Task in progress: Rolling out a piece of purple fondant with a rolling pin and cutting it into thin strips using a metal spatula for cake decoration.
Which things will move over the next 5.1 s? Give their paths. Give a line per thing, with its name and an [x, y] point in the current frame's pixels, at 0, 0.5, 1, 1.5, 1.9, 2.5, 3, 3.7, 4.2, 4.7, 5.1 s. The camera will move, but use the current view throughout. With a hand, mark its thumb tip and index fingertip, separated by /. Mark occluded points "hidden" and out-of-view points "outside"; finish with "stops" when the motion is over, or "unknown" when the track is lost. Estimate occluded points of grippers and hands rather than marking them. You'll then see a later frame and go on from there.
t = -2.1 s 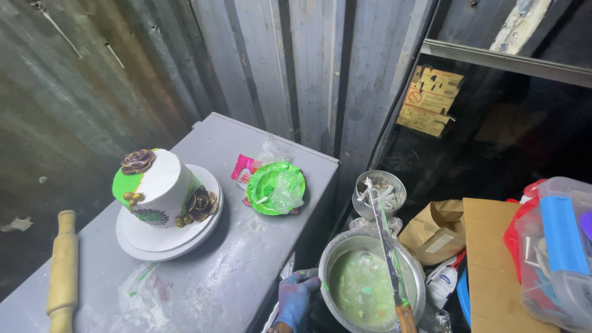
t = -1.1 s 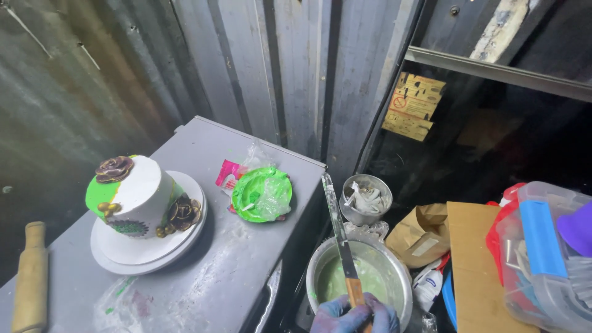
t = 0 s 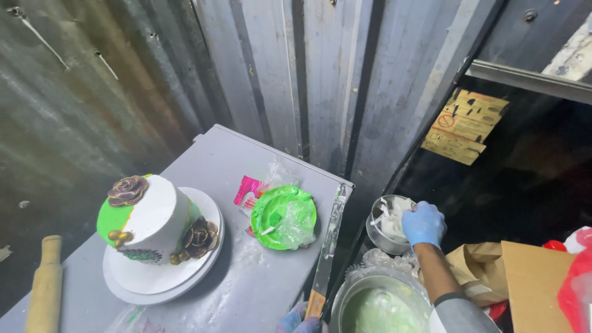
long metal spatula with wooden handle: [326, 263] [365, 241] [380, 258] [367, 262] [369, 254] [378, 244] [377, 248] [385, 254] [377, 258] [375, 257] [383, 262]
off-white cloth rag: [395, 218] [381, 239] [388, 245] [384, 239] [408, 232] [400, 244] [398, 241] [400, 236] [398, 228] [384, 248] [404, 220]
left hand: [317, 314]/[324, 305] [353, 276]/[359, 279] [366, 295]/[362, 280] [356, 294]/[347, 290] [346, 290]/[343, 290] [365, 279]/[355, 263] [367, 287]/[353, 277] [373, 294]/[356, 283] [361, 299]/[351, 287] [364, 297]/[348, 287] [369, 310]/[357, 297]
right hand: [411, 214]/[413, 214] [386, 248]/[389, 243] [391, 243]/[399, 250] [385, 239]/[398, 247] [421, 214]/[432, 223] [383, 242]/[385, 240] [391, 245]/[388, 231] [394, 221]/[398, 228] [400, 210]/[400, 211] [386, 235]/[387, 238] [416, 203]/[415, 208]

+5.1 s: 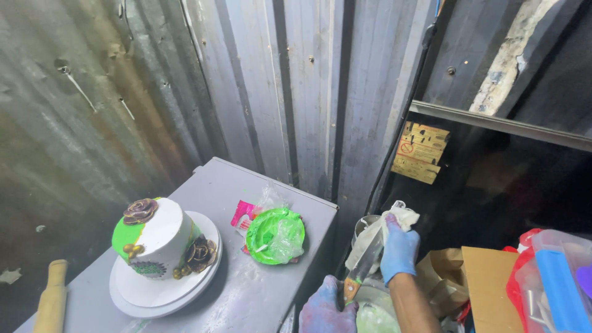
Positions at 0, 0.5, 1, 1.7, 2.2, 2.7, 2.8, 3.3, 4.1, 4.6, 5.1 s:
long metal spatula with wooden handle: [364, 265] [366, 266] [347, 258] [342, 250] [349, 253] [354, 259] [354, 262] [344, 258] [337, 255] [339, 245] [329, 242]
off-white cloth rag: [381, 229] [387, 227] [389, 227] [355, 241] [377, 213] [380, 217] [386, 211] [365, 229] [389, 212] [333, 265] [344, 286]
left hand: [354, 307]/[343, 297] [355, 310]/[343, 296] [336, 301]/[323, 294] [337, 286]/[326, 280] [338, 298]/[329, 286] [342, 305]/[334, 292] [344, 308]/[332, 295] [333, 303]/[323, 290] [325, 303]/[313, 294] [331, 296]/[319, 282] [326, 283]/[316, 268]
right hand: [390, 215]/[392, 220] [403, 203]/[401, 209] [395, 207]/[404, 200] [346, 250]/[354, 237] [373, 212]/[381, 215] [382, 205]/[391, 205] [386, 201]/[394, 200] [360, 227]/[369, 227] [393, 203]/[396, 200] [333, 272]/[333, 261] [359, 275]/[350, 258]

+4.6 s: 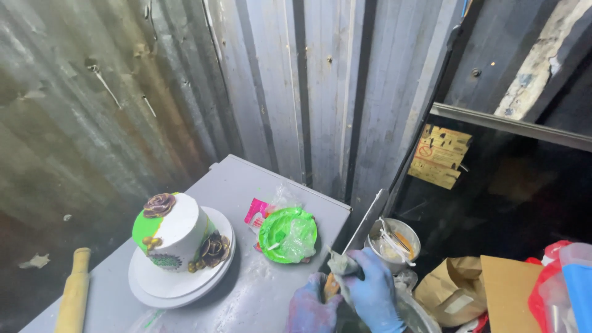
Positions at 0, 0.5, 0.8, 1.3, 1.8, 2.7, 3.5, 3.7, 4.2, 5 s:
long metal spatula with wooden handle: [350, 250] [340, 247] [342, 243] [350, 240] [351, 246] [359, 260] [347, 255] [344, 251] [353, 236] [345, 257]
off-white cloth rag: [343, 270] [353, 292] [367, 267] [329, 260] [337, 271] [381, 230] [420, 216] [414, 231] [349, 245] [370, 235]
left hand: [339, 301]/[328, 286] [335, 288]/[325, 272] [336, 286]/[327, 271] [333, 282]/[323, 270] [334, 293]/[322, 271] [343, 312]/[335, 279] [332, 295]/[326, 272] [327, 282]/[321, 262] [338, 285]/[325, 262] [334, 298]/[323, 271]
right hand: [342, 277]/[343, 266] [369, 282]/[361, 263] [373, 263]/[375, 235] [344, 268]/[338, 253] [349, 285]/[343, 268] [386, 219]/[387, 213] [429, 190]/[435, 186] [422, 209]/[428, 202] [348, 248]/[351, 241] [373, 217]/[374, 212]

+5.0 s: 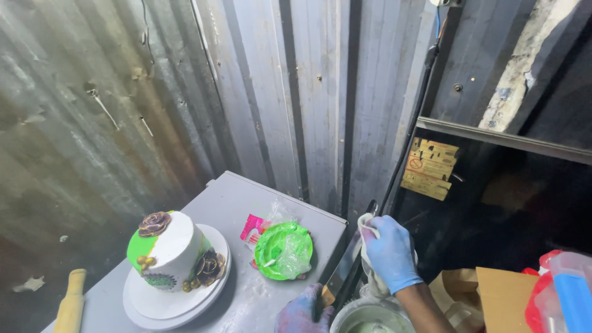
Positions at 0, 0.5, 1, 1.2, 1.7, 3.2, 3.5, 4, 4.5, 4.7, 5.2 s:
long metal spatula with wooden handle: [342, 268] [353, 277] [334, 267] [342, 268] [349, 275] [335, 269] [336, 274] [327, 272] [340, 282] [351, 285] [342, 276]
off-white cloth rag: [367, 245] [387, 255] [399, 249] [370, 255] [371, 258] [385, 227] [390, 229] [383, 247] [390, 241] [388, 246] [373, 253]
left hand: [332, 311]/[321, 284] [338, 323]/[328, 301] [326, 311]/[312, 287] [333, 312]/[318, 288] [340, 322]/[333, 301] [318, 319]/[310, 293] [313, 324]/[304, 298] [314, 328]/[312, 304] [320, 332]/[315, 304] outside/[329, 314] [332, 326]/[329, 305]
right hand: [369, 227]/[370, 222] [384, 223]/[385, 219] [411, 220]/[411, 216] [376, 233]/[378, 237] [372, 239]/[374, 238] [388, 218]/[392, 207] [384, 218]/[389, 208] [399, 219]/[404, 214] [389, 213]/[400, 204] [397, 213]/[403, 212] [376, 225]/[382, 223]

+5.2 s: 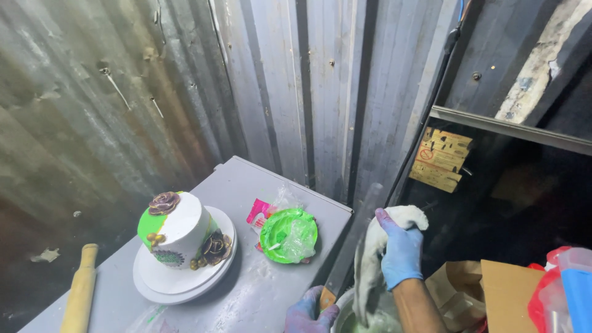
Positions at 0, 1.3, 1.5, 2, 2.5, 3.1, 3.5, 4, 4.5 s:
long metal spatula with wooden handle: [343, 262] [283, 280] [280, 280] [280, 283] [274, 288] [264, 305] outside outside outside
off-white cloth rag: [375, 240] [381, 246] [392, 246] [384, 248] [384, 248] [384, 248] hidden hidden hidden
left hand: [332, 308]/[329, 288] [271, 303]/[305, 301] [269, 305]/[302, 308] [271, 308]/[304, 324] [275, 316]/[285, 310] outside outside outside outside
right hand: [379, 213]/[385, 211] [387, 227]/[414, 219] [418, 222]/[419, 223] [412, 220]/[441, 211] [302, 324]/[297, 303] outside/[287, 325] outside outside outside

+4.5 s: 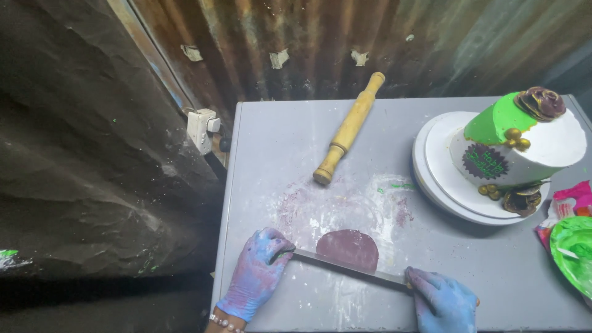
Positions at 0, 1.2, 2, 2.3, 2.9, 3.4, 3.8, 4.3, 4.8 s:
left hand: [291, 253]/[292, 250] [285, 257]/[285, 255] [284, 258]/[285, 254] [284, 257]/[285, 255] [283, 259]/[284, 257] [283, 258]/[284, 257] [281, 260]/[284, 258] stops
right hand: [423, 289]/[408, 275] [415, 285]/[402, 277] [414, 285]/[401, 276] [410, 278]/[402, 272] [410, 277]/[402, 269] [410, 277]/[402, 269] [410, 276]/[402, 268] [410, 276]/[402, 268] [412, 272]/[401, 264]

